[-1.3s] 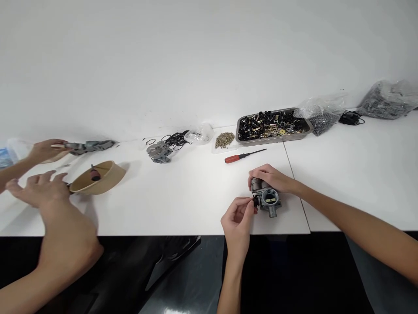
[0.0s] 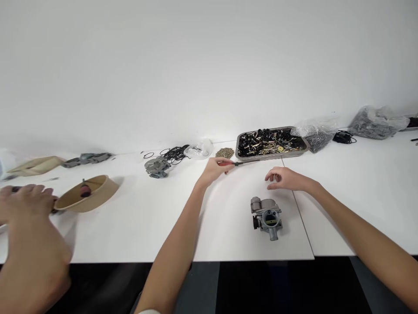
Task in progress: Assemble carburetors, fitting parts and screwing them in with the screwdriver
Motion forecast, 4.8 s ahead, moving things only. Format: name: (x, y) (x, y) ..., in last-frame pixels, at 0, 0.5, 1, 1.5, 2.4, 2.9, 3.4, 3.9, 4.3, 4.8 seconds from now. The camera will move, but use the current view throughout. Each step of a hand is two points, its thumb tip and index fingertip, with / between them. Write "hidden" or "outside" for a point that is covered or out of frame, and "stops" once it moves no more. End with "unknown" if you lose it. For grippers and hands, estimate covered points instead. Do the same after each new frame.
red-handled screwdriver: (232, 163) (200, 147) (250, 170) (243, 165) stops
round brass valve plate: hidden hidden (279, 149) (277, 166) (271, 216) stops
small brass screw: hidden hidden (272, 189) (267, 182) (266, 185) (266, 183) (266, 182) (266, 182) (268, 182) (265, 190)
left hand: (235, 165)/(232, 164) (195, 144)/(191, 149) (248, 162)/(246, 161) (242, 159)/(240, 158) (241, 159)/(238, 159) (241, 159)/(238, 159) (236, 156)/(236, 157) (236, 156)/(236, 157) (239, 158)/(236, 157) (244, 156)/(240, 153)
right hand: (267, 188)/(267, 183) (267, 179)/(267, 181) (286, 155)/(283, 154) (280, 150)/(279, 149) (267, 214)/(265, 219) (266, 213)/(260, 199) (273, 187)/(267, 178) (265, 185)/(268, 184) (266, 186)/(269, 185) (264, 195)/(267, 192)

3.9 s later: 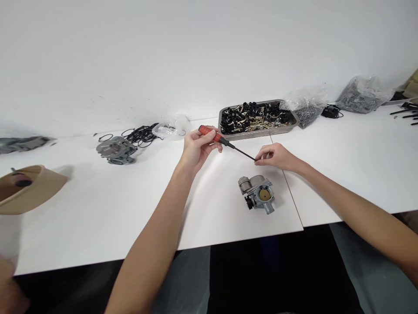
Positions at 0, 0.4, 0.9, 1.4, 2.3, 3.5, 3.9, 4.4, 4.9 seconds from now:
grey metal carburetor: (259, 193) (259, 193) (259, 193) (259, 194) (261, 194) (262, 198) (270, 210) stops
red-handled screwdriver: (224, 141) (225, 142) (224, 137) (219, 141) (267, 157) (265, 161) (272, 162) (276, 169) (284, 171)
black lever with shaft: (249, 201) (249, 201) (249, 201) (249, 203) (250, 202) (252, 206) (256, 219) stops
round brass valve plate: (265, 194) (265, 194) (265, 194) (264, 195) (265, 196) (267, 199) (275, 211) stops
small brass screw: (255, 160) (257, 161) (255, 168) (263, 187) hidden hidden hidden hidden hidden
left hand: (218, 130)/(218, 132) (222, 132)/(219, 132) (228, 126)/(223, 125) (223, 121)/(226, 125) (274, 158)/(298, 125) (278, 143)/(287, 119) (292, 149)/(283, 114) (297, 161)/(282, 117) (305, 171)/(292, 115)
right hand: (254, 164)/(257, 163) (255, 165)/(258, 163) (254, 174)/(257, 171) (261, 184)/(246, 174) (263, 190)/(249, 183) (263, 190)/(250, 185) (296, 102)/(277, 95) (261, 134)/(285, 141) (273, 151)/(278, 158)

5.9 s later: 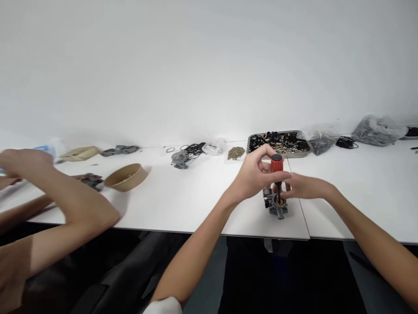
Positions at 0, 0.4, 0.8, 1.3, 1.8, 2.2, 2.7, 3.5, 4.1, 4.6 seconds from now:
grey metal carburetor: (276, 201) (276, 205) (275, 202) (275, 202) (275, 202) (262, 199) (350, 170) (398, 158) stops
grey metal carburetor: (180, 159) (180, 159) (180, 159) (180, 159) (180, 159) (180, 159) (180, 159) (180, 159) (204, 160) (288, 194)
red-handled screwdriver: (278, 175) (283, 176) (285, 178) (278, 176) (241, 159) (251, 172) (248, 173) (257, 166) stops
left hand: (296, 178)/(275, 165) (291, 172)/(301, 160) (295, 170)/(304, 163) (288, 168)/(289, 161) (232, 150)/(231, 150) (245, 164)/(242, 165) (244, 164)/(242, 165) (216, 149)/(210, 150) (209, 155)/(205, 156) (282, 193)/(280, 185)
right hand: (278, 191)/(279, 189) (280, 198)/(276, 198) (282, 197)/(276, 197) (282, 197)/(275, 196) (274, 188)/(275, 195) (255, 217)/(260, 198) (345, 175)/(343, 164) (330, 163)/(334, 152) (317, 169)/(317, 167) (318, 168)/(316, 168)

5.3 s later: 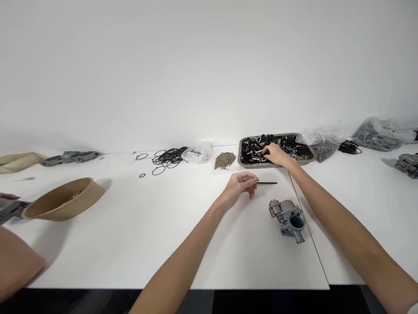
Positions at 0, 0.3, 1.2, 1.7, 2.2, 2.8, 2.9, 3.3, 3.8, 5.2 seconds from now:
black lever with shaft: hidden (256, 154) (249, 176) (251, 177) (253, 177) (249, 177) (250, 175) (256, 221) (265, 220) (275, 230)
left hand: (261, 180)/(257, 182) (255, 173)/(249, 168) (257, 181)/(250, 170) (259, 183)/(251, 170) (262, 184)/(252, 169) (256, 175)/(250, 172) (257, 175)/(251, 173) (260, 220)/(253, 219) (269, 219)/(260, 219) (277, 238)/(275, 233)
right hand: (265, 156)/(261, 155) (260, 157)/(254, 157) (282, 158)/(275, 157) (285, 157)/(280, 157) (256, 160)/(250, 162) (258, 159)/(255, 160) (263, 166)/(263, 169) (270, 195)/(269, 212) (271, 192)/(271, 211) (265, 197)/(267, 213)

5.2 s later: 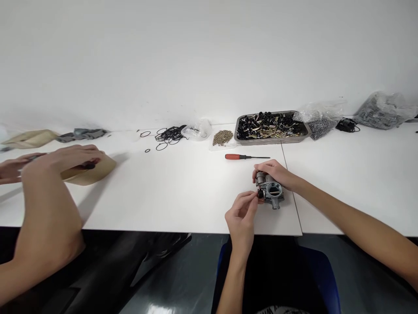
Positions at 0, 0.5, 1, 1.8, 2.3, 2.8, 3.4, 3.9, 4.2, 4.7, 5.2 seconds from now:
red-handled screwdriver: (242, 157) (242, 157) (242, 157) (217, 138) (200, 135) (198, 134) (199, 136) (205, 136) (205, 136) (208, 135) (238, 147)
round brass valve plate: hidden hidden hidden hidden hidden hidden hidden (270, 179) (274, 191) (275, 191) (272, 194)
small brass screw: hidden hidden hidden hidden hidden hidden hidden (232, 146) (233, 147) (237, 147) (265, 166)
left hand: (259, 197)/(258, 195) (257, 196)/(256, 193) (255, 195)/(257, 193) (215, 131)/(212, 131) (195, 126)/(192, 129) (192, 124)/(189, 130) (192, 125)/(191, 132) (198, 127)/(196, 132) (198, 128)/(196, 132) (202, 125)/(201, 130) (230, 131)/(232, 137)
right hand: (252, 165)/(254, 180) (250, 168)/(253, 181) (250, 168)/(253, 182) (250, 168)/(250, 179) (273, 118)/(272, 119) (261, 133)/(266, 131) (267, 128)/(266, 128) (268, 178)/(268, 179) (268, 187)/(269, 190) (266, 190)/(267, 186) (262, 173)/(261, 167)

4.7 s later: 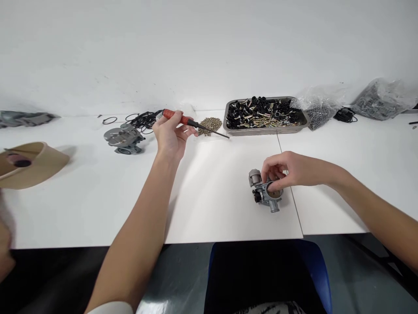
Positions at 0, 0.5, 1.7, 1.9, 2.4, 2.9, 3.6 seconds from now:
red-handled screwdriver: (192, 123) (231, 138) (235, 139) (237, 132) (237, 95) (245, 106) (259, 125)
small brass screw: (229, 138) (263, 161) (266, 165) (268, 163) (268, 159) (267, 161) (267, 166)
left hand: (183, 108)/(182, 116) (221, 117)/(223, 125) (232, 120)/(228, 128) (240, 115)/(233, 117) (235, 64)/(247, 76) unknown
right hand: (267, 192)/(267, 186) (259, 169)/(257, 162) (258, 169)/(265, 173) (260, 167)/(266, 168) (279, 209)/(250, 174) (264, 211)/(249, 199) (264, 212)/(248, 199)

